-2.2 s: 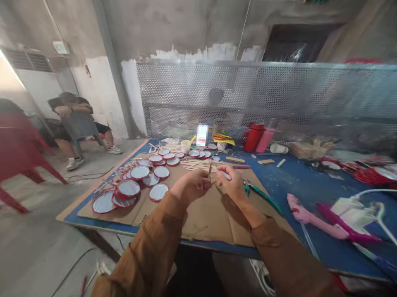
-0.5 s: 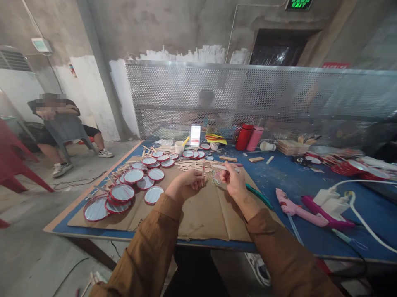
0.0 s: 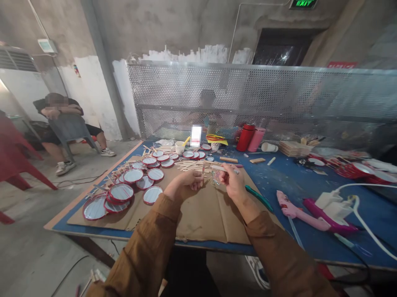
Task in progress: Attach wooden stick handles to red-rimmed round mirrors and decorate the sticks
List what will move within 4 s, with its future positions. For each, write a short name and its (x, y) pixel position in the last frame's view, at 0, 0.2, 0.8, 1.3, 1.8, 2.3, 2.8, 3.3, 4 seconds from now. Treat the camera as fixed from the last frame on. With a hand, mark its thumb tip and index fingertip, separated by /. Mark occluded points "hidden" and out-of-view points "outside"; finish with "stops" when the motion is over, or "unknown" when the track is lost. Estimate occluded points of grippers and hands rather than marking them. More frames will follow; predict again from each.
left hand: (206, 181)/(202, 183) (207, 181)/(202, 184) (203, 184)/(203, 185) (203, 185)/(203, 185) (199, 186)/(203, 186) (200, 185)/(204, 186) (200, 186)/(203, 187) (202, 187)/(203, 189) (204, 185)/(202, 190)

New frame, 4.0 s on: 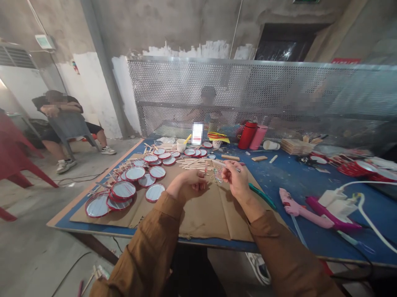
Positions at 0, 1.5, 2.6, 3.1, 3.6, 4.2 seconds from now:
white pen-shaped tool: (225, 165) (232, 162) (233, 177) stops
left hand: (206, 183)/(204, 188) (207, 177)/(205, 182) (209, 177)/(205, 181) (208, 180)/(205, 181) (209, 179)/(208, 180) (208, 181)/(205, 182)
right hand: (225, 160)/(226, 165) (234, 156)/(231, 159) (259, 175)/(258, 176) (226, 167)/(226, 170) (205, 171)/(206, 175) (203, 171)/(208, 177)

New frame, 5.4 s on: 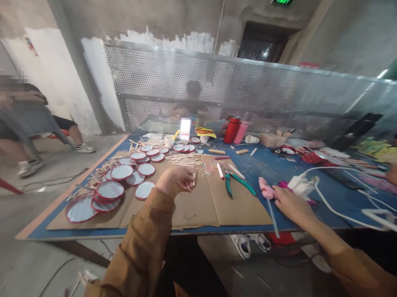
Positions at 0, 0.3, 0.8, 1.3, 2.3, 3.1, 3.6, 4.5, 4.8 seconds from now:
short wooden stick: (194, 175) (194, 175) (192, 180) (190, 180) hidden (190, 181) stops
pink hot glue gun: (269, 191) (269, 187) (227, 186) (208, 182) (204, 183) (204, 182) (202, 183) (202, 186) (203, 187)
left hand: (196, 182)/(194, 184) (197, 183)/(193, 185) (194, 186)/(190, 191) (193, 189)/(188, 195) unknown
right hand: (278, 198)/(271, 192) (273, 196)/(270, 191) (224, 188)/(223, 187) (205, 182)/(205, 188) (202, 185)/(204, 190) (201, 184)/(204, 192) (199, 184)/(204, 191) (200, 185)/(206, 195) (201, 188)/(208, 196)

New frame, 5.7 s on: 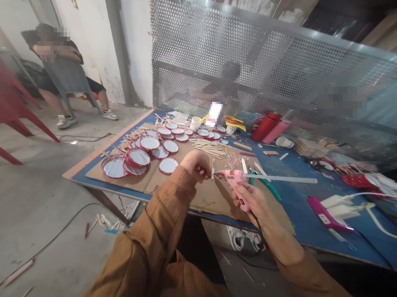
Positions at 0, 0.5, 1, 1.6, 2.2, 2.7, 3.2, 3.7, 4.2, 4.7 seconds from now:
pink hot glue gun: (238, 181) (239, 184) (238, 186) (240, 185) (239, 180) (238, 176) (237, 172) (237, 174) (243, 175) (309, 183)
left hand: (210, 179)/(205, 178) (209, 179)/(205, 178) (209, 179)/(205, 178) (210, 179)/(205, 178) (210, 178)/(205, 178) (210, 178)/(205, 178) (210, 178)/(205, 178) (209, 179)/(205, 178) (211, 179)/(205, 178) (222, 162)/(212, 171)
right hand: (231, 183)/(233, 191) (232, 186)/(237, 197) (232, 187)/(234, 196) (234, 187)/(236, 195) (233, 181)/(235, 190) (233, 175)/(236, 188) (234, 171)/(235, 183) (233, 175)/(233, 184) (236, 176)/(235, 185) (293, 182)/(299, 183)

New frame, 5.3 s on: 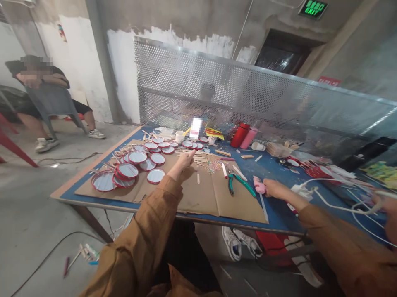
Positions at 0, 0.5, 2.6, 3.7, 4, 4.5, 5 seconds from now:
red-rimmed round mirror: (156, 176) (156, 176) (201, 168) (203, 186) (201, 186) (200, 182) (200, 181)
right hand: (269, 195)/(265, 191) (237, 172)/(236, 175) (196, 174)/(200, 159) (200, 192)/(202, 179) (199, 194)/(201, 180) (197, 188)/(199, 177) (197, 186)/(199, 176)

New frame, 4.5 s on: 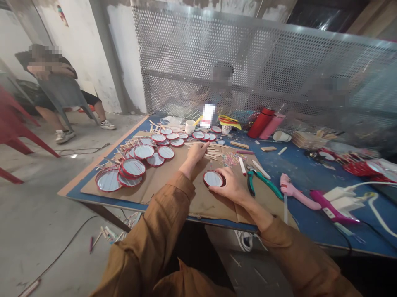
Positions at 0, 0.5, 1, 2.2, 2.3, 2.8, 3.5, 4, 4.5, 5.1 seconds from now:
left hand: (210, 142)/(207, 153) (211, 143)/(207, 154) (211, 143)/(208, 154) (210, 144)/(205, 155) (207, 142)/(203, 153) (199, 138)/(198, 149) (198, 137)/(198, 148) (196, 136)/(197, 148) (193, 140)/(193, 148) (188, 139)/(189, 145)
right hand: (210, 187)/(213, 173) (210, 184)/(212, 172) (209, 184)/(212, 172) (208, 184)/(212, 173) (208, 185)/(212, 173) (209, 183)/(214, 169) (204, 184)/(209, 173) (202, 184)/(207, 175) (203, 182)/(207, 174) (219, 151)/(216, 154)

